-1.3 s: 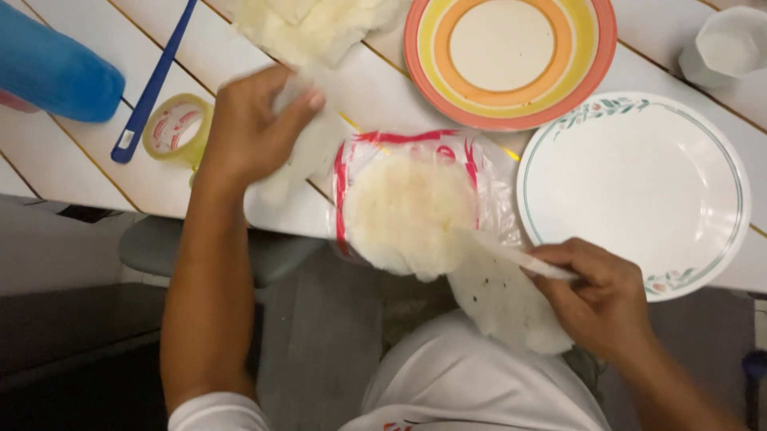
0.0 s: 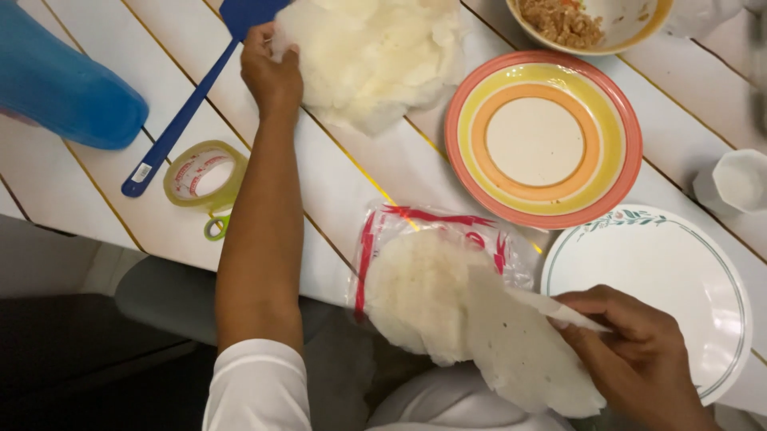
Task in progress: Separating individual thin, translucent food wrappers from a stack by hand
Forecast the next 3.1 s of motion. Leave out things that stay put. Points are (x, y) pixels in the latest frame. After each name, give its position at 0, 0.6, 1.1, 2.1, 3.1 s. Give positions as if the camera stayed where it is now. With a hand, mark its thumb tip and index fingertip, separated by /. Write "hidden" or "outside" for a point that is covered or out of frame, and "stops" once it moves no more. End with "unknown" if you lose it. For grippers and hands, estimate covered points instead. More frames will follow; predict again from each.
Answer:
thin translucent food wrapper: (336, 50) (312, 64) hidden hidden hidden
thin translucent food wrapper: (527, 342) (419, 192) (290, 72) (349, 110) hidden
left hand: (293, 48)/(279, 28) (249, 121)/(215, 72) (229, 150)/(196, 112) (228, 150)/(210, 129) (447, 364)/(446, 362)
right hand: (560, 321)/(547, 317) (433, 153)/(435, 157) (326, 25)/(331, 34) (473, 232)/(475, 212) (490, 360)/(494, 358)

